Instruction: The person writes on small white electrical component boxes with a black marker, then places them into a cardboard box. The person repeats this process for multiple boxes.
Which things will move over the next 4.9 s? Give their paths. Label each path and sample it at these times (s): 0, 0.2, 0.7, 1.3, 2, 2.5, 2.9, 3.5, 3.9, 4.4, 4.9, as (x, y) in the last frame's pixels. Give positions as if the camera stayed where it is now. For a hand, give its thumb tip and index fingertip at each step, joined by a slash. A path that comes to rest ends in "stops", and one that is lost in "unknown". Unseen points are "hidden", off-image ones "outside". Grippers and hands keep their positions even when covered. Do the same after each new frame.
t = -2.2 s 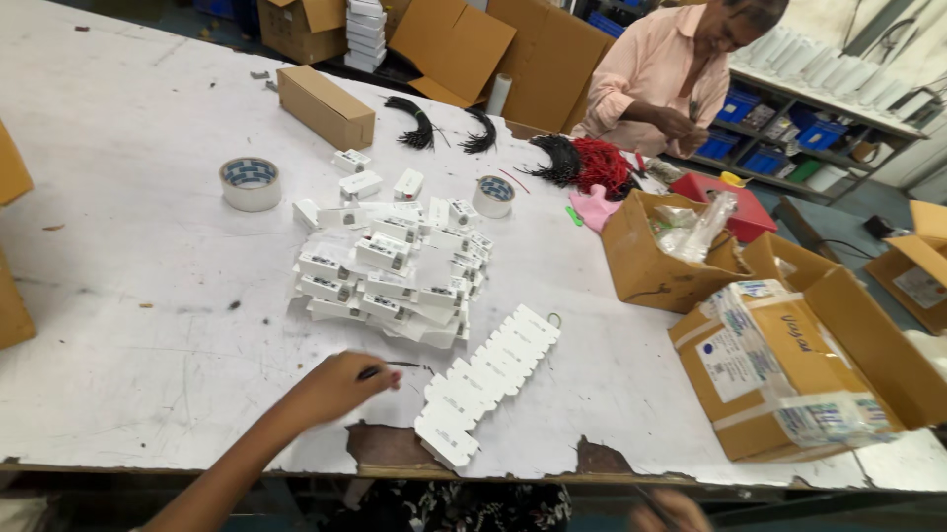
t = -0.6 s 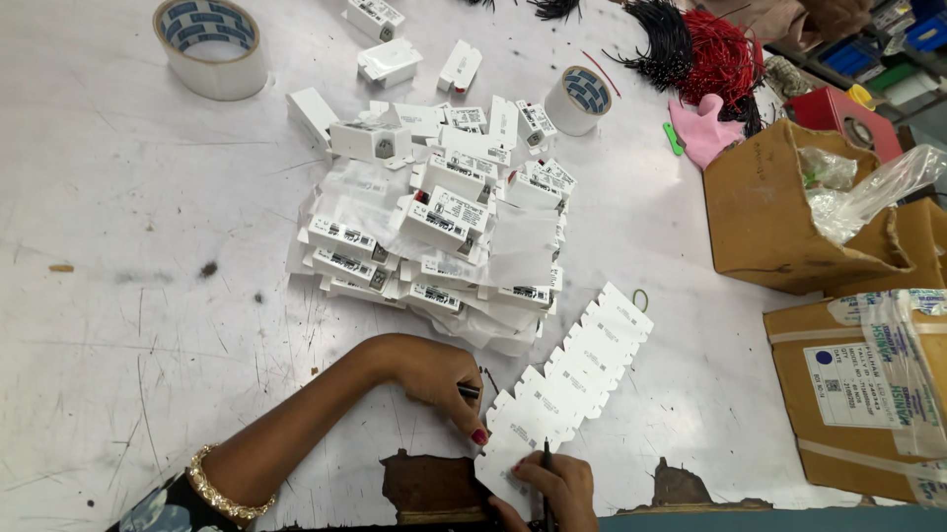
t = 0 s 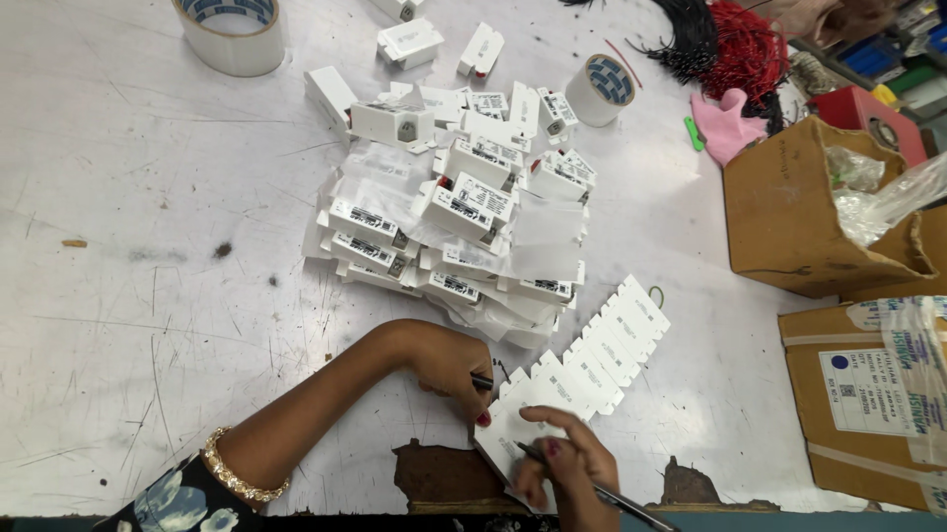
black marker pen: (595, 489) (555, 484) (545, 484) (536, 481) (533, 483) (538, 482) (538, 480) (539, 480) (539, 479) (569, 457) (565, 457)
left hand: (482, 428)/(457, 417) (482, 428)/(460, 418) (482, 426)/(460, 414) (481, 427)/(457, 417) (479, 427)/(459, 421) (478, 429)/(458, 420) (477, 427)/(458, 421) (477, 427)/(455, 420) (478, 428)/(456, 419) (494, 399)/(477, 399) (493, 402)/(481, 395)
right hand: (547, 443)/(533, 430) (520, 454)/(521, 439) (506, 460)/(514, 456) (501, 458)/(510, 453) (501, 455)/(514, 456) (505, 454)/(517, 457) (506, 450)/(516, 451) (507, 444)/(520, 449) (509, 447)/(521, 451) (524, 425)/(534, 423) (521, 422)/(531, 421)

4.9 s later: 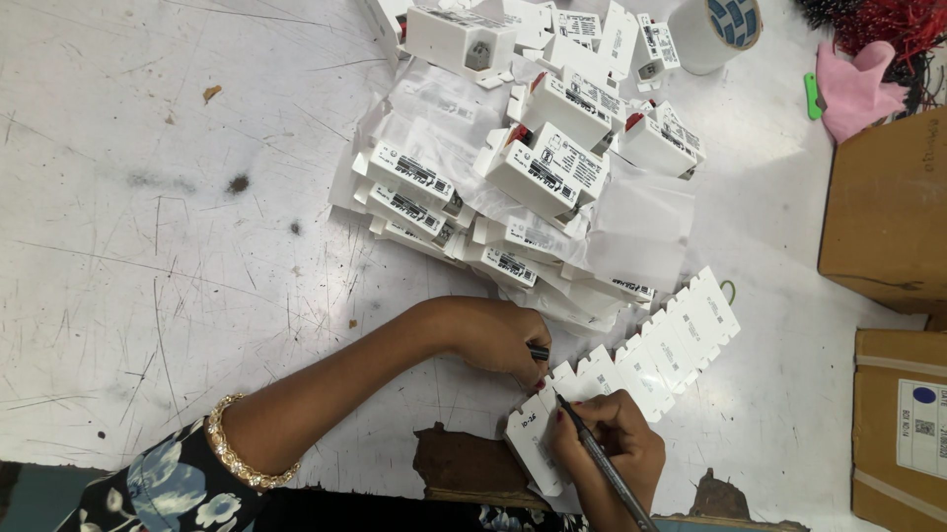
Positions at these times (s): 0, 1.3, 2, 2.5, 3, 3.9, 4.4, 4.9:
black marker pen: (604, 463) (608, 462) (614, 459) (661, 452) stops
black marker cap: (539, 352) (539, 355) (542, 354) (563, 333) stops
left hand: (538, 393)/(520, 378) (540, 397)/(522, 380) (545, 391)/(526, 377) (583, 364)/(566, 362) stops
right hand: (559, 415)/(570, 415) (565, 409)/(579, 410) (573, 412)/(583, 415) (606, 392)/(615, 393) (601, 391)/(611, 391) (608, 387)/(617, 389) stops

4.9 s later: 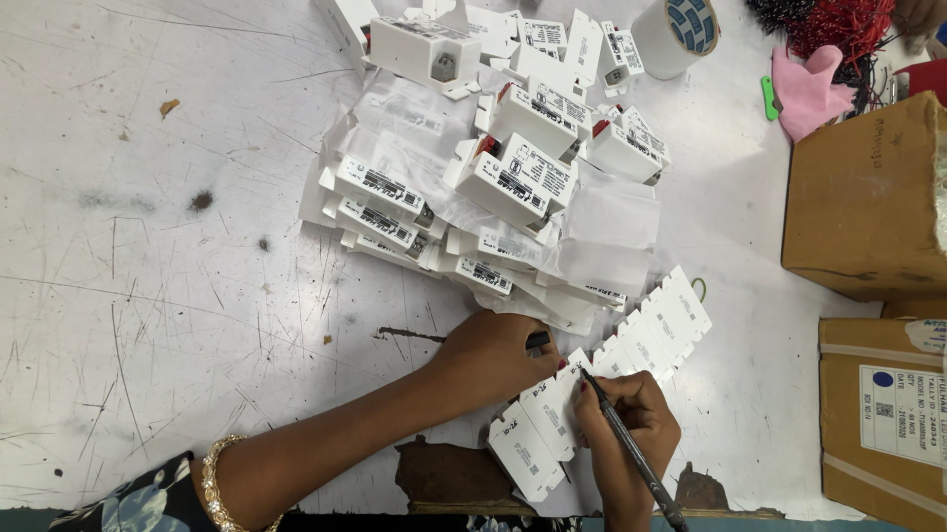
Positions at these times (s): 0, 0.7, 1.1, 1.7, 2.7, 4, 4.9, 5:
black marker pen: (632, 449) (674, 435) (657, 425) (657, 430) (660, 427) (687, 396) stops
black marker cap: (537, 340) (555, 356) (544, 361) stops
left hand: (559, 368)/(541, 370) (584, 371)/(596, 347) (589, 366)/(582, 366) (590, 363)/(574, 375) (586, 362)/(582, 364) (581, 358)/(583, 356) (579, 367)/(589, 352) (578, 367)/(592, 351)
right hand: (584, 383)/(593, 389) (619, 380)/(626, 382) (608, 376)/(615, 380) (611, 375)/(619, 379) (615, 370)/(623, 376) (635, 349)/(640, 353) stops

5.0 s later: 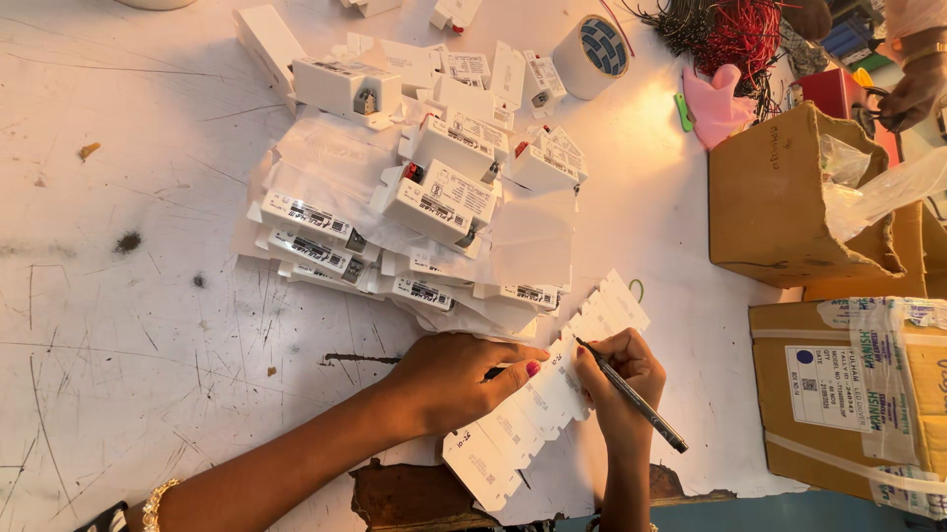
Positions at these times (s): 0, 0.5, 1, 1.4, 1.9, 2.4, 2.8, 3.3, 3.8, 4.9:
black marker pen: (630, 395) (632, 393) (631, 391) (631, 390) (634, 392) (647, 355) (653, 336) (560, 482) outside (529, 519)
black marker cap: (493, 372) (494, 374) (495, 373) (494, 373) (495, 375) (490, 371) (475, 374) (455, 378) (460, 383) (465, 375)
small stack of flat white carton blanks: (616, 307) (616, 307) (616, 307) (616, 307) (616, 307) (611, 309) (626, 305) (518, 449) (465, 464) (465, 464)
left hand: (527, 376)/(542, 359) (526, 376)/(541, 363) (526, 376)/(541, 363) (527, 377)/(542, 364) (526, 378)/(541, 365) (529, 378)/(534, 366) (536, 400)/(533, 391) (473, 425)/(438, 427) (471, 432)/(443, 427) (475, 419)/(449, 422)
right hand: (583, 349)/(593, 355) (585, 348)/(593, 354) (587, 344)/(593, 351) (588, 342)/(593, 349) (592, 346)/(597, 353) (604, 333)/(627, 303) (605, 326)/(651, 288) (496, 474)/(568, 415) (522, 477)/(505, 460) (471, 465)/(487, 465)

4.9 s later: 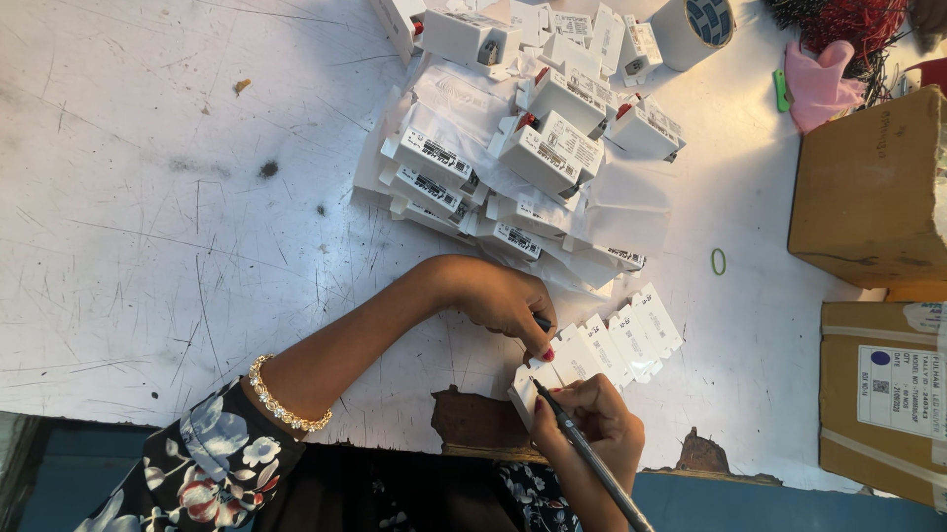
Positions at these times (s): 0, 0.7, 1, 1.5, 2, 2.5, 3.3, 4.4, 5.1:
black marker pen: (590, 457) (592, 454) (593, 453) (587, 451) (612, 448) (624, 427) (631, 431) (623, 428) (688, 427)
black marker cap: (542, 321) (541, 320) (543, 320) (542, 321) (538, 318) (548, 312) (551, 313) (548, 313) (545, 302)
left hand: (548, 361)/(521, 362) (548, 361)/(520, 363) (547, 361)/(520, 362) (546, 362)/(519, 363) (549, 358)/(525, 358) (550, 345)/(534, 346) (552, 345)/(537, 349) (552, 348)/(536, 350) (553, 356)/(527, 335)
right hand: (539, 403)/(554, 405) (543, 399)/(557, 401) (545, 398)/(559, 400) (547, 395)/(561, 400) (565, 394)/(578, 397) (572, 371)/(582, 373) (576, 368)/(589, 373) (578, 363)/(589, 374) (638, 381)/(631, 361)

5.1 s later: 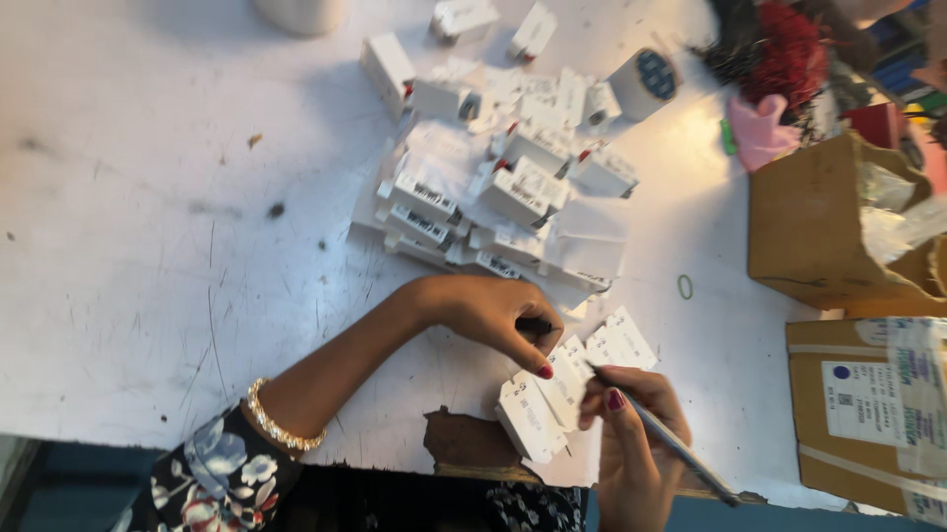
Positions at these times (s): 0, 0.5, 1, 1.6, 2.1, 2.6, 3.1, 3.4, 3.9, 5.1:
black marker pen: (661, 433) (630, 426) (624, 407) (570, 351) (394, 356) (411, 410) (586, 352) (692, 353) (733, 343) outside
black marker cap: (530, 327) (542, 344) (536, 349) (524, 339) hidden hidden hidden hidden hidden hidden
fanned bunch of flat white carton blanks: (583, 372) (583, 372) (583, 372) (583, 372) (542, 377) (542, 384) (675, 404) (738, 401) (779, 431) (779, 431)
small stack of flat white carton blanks: (531, 417) (531, 417) (531, 417) (531, 417) (531, 417) (498, 432) (633, 380) (716, 377) (779, 416) (779, 416)
small white component box with red terminal: (525, 194) (525, 194) (525, 194) (525, 194) (525, 194) (525, 194) (525, 194) (525, 194) (525, 194) (663, 237)
left hand: (539, 375)/(515, 358) (544, 389)/(531, 369) (540, 395)/(539, 377) (552, 375)/(507, 366) (427, 372)/(407, 422) (452, 417)/(432, 471) (607, 379)/(583, 420) (707, 365)/(691, 397) (737, 353)/(723, 368) (320, 6)/(336, 99)
right hand: (615, 393)/(608, 375) (604, 372)/(584, 377) (572, 375)/(567, 369) (505, 442)/(608, 354) (617, 368)/(631, 340) (599, 376)/(623, 356) (694, 390)/(714, 382) (750, 383)/(765, 381) (809, 428)/(806, 419) (704, 291)/(661, 157)

